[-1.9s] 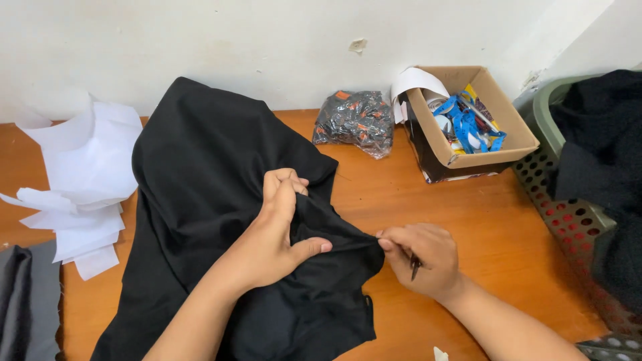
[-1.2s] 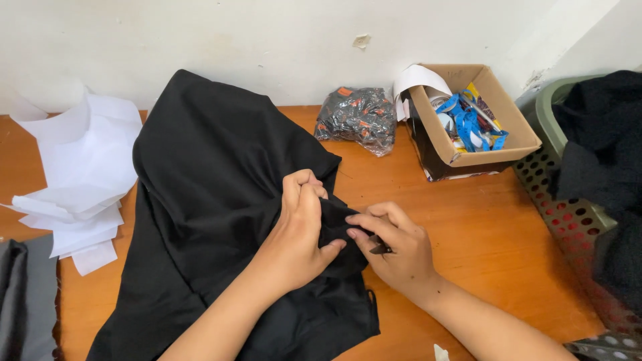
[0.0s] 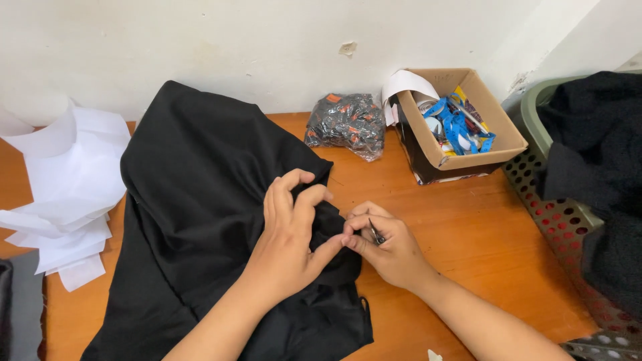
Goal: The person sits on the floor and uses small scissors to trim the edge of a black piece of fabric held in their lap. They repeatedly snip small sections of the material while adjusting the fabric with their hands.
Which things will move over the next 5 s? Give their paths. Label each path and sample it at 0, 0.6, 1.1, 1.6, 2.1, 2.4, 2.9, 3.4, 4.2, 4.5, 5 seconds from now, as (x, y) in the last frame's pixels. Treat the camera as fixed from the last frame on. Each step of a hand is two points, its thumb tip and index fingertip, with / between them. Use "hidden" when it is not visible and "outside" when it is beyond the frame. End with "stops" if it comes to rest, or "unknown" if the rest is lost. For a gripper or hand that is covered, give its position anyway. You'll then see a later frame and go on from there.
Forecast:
small black thread snips: (376, 234) (372, 245) (372, 241) (387, 249) (405, 233) (395, 230) (397, 250) (404, 238) (372, 250) (369, 252) (367, 252)
left hand: (347, 235)/(329, 204) (346, 270)/(337, 230) (343, 268)/(341, 235) (355, 259)/(343, 232) (345, 244)/(344, 240) (339, 235)/(347, 229) (360, 259)/(358, 256) (362, 257)/(359, 244) stops
right hand: (343, 236)/(344, 241) (345, 247)/(344, 245) (344, 244)/(348, 251) (393, 239)/(376, 240) (393, 214)/(369, 219) (370, 227)/(360, 234) (361, 250)/(360, 251) (403, 246)/(382, 226) (373, 225)/(397, 264) (371, 224)/(394, 266) (371, 225)/(390, 267)

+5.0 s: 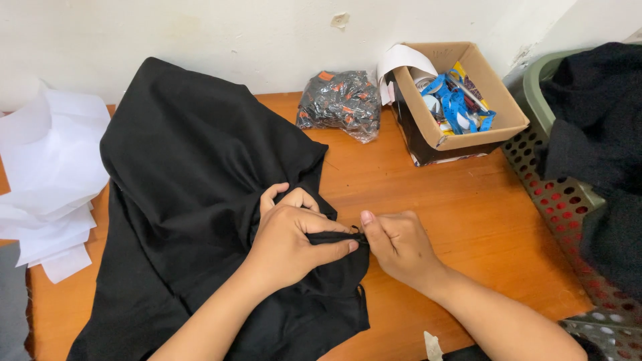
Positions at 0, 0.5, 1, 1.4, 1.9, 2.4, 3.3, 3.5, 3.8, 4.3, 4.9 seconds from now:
small black thread snips: (362, 238) (362, 237) (359, 237) (359, 236) (357, 237) (354, 236) (350, 236) stops
left hand: (353, 244)/(351, 233) (355, 245)/(353, 233) (356, 246)/(355, 236) (356, 247)/(355, 237) (354, 246)/(351, 241) (354, 245)/(351, 243) (356, 247)/(351, 246) (355, 247)/(350, 251) (353, 248)/(347, 253) (352, 247)/(346, 256) (352, 245)/(340, 258)
right hand: (366, 210)/(385, 253) (368, 210)/(386, 253) (366, 210)/(383, 253) (365, 210)/(381, 254) (365, 211)/(381, 255) (361, 211)/(380, 253) (358, 212)/(373, 253) stops

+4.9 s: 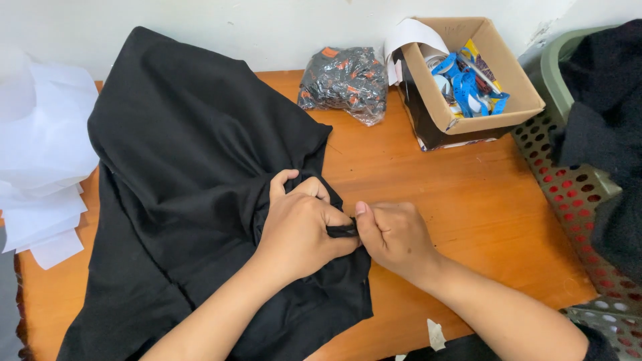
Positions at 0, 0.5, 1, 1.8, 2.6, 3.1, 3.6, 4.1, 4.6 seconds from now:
small black thread snips: (352, 226) (353, 228) (353, 227) (352, 228) (379, 215) (400, 222) (402, 239) (402, 222) (396, 223)
left hand: (357, 232)/(344, 246) (354, 235)/(340, 250) (352, 234)/(340, 247) (354, 237)/(336, 250) (344, 233)/(350, 227) (341, 235)/(342, 208) (307, 222)/(306, 188) (310, 209)/(314, 184) (362, 250)/(353, 225)
right hand: (360, 200)/(380, 243) (361, 202)/(380, 245) (358, 201)/(381, 242) (357, 204)/(379, 243) (382, 188)/(380, 226) (354, 215)/(356, 218) (378, 207)/(372, 218) (372, 210)/(373, 216) (376, 206)/(363, 217)

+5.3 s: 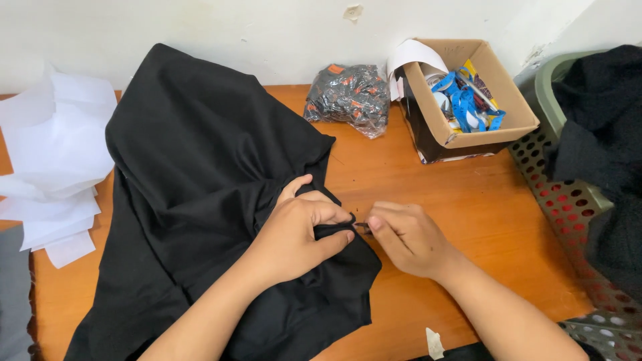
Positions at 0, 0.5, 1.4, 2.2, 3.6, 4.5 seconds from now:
small black thread snips: (364, 228) (361, 232) (357, 236) (355, 236) (382, 213) (446, 176)
curled black fabric scrap: hidden hidden hidden hidden (358, 219) (405, 127)
left hand: (352, 236)/(352, 229) (356, 244)/(351, 234) (356, 247)/(349, 250) (348, 245)/(351, 239) (349, 246)/(355, 235) (352, 236)/(347, 225)
right hand: (375, 216)/(382, 239) (368, 212)/(384, 237) (367, 215)/(387, 241) (361, 211)/(387, 246) (387, 189)/(395, 227) (425, 158)/(414, 151)

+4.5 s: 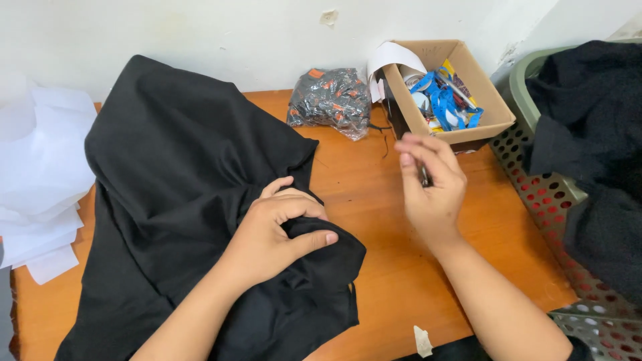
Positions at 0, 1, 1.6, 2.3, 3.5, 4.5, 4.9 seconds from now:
small black thread snips: (423, 174) (391, 214) (371, 212) (359, 231) (357, 229) (354, 228) (351, 229)
left hand: (334, 238)/(328, 227) (340, 228)/(335, 224) (345, 237)/(347, 229) (349, 241)/(351, 231) (353, 242)/(352, 229) (350, 238)/(353, 231) (352, 239)/(350, 234)
right hand: (402, 158)/(392, 151) (395, 242)/(374, 206) (384, 221)/(365, 206) (370, 208)/(371, 230) (370, 203)/(382, 231) (369, 205)/(374, 231) (365, 205)/(376, 233)

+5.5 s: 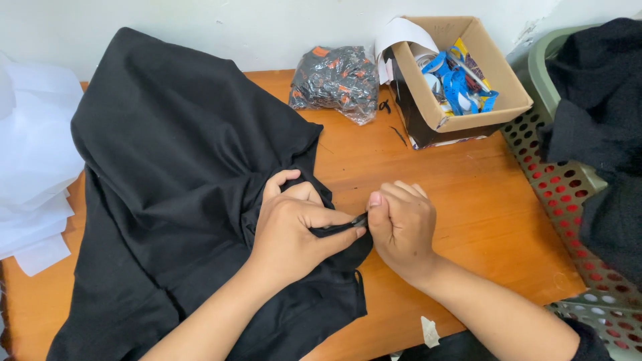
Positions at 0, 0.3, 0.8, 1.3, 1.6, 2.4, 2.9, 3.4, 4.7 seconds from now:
small black thread snips: (360, 220) (358, 220) (358, 221) (356, 222) (381, 198) (407, 202) (380, 215) (373, 195) (380, 177)
left hand: (362, 229)/(359, 224) (363, 230)/(357, 226) (362, 230)/(358, 227) (359, 229)/(359, 226) (356, 228)/(361, 214) (305, 187)/(310, 198) (353, 233)/(342, 173) (326, 199)/(278, 226) (307, 201)/(293, 183)
right hand: (379, 194)/(381, 220) (376, 196)/(374, 220) (378, 197)/(374, 219) (375, 198)/(372, 223) (402, 177)/(377, 207) (362, 205)/(366, 201) (351, 220)/(346, 217) (351, 202)/(350, 210) (355, 167)/(353, 190)

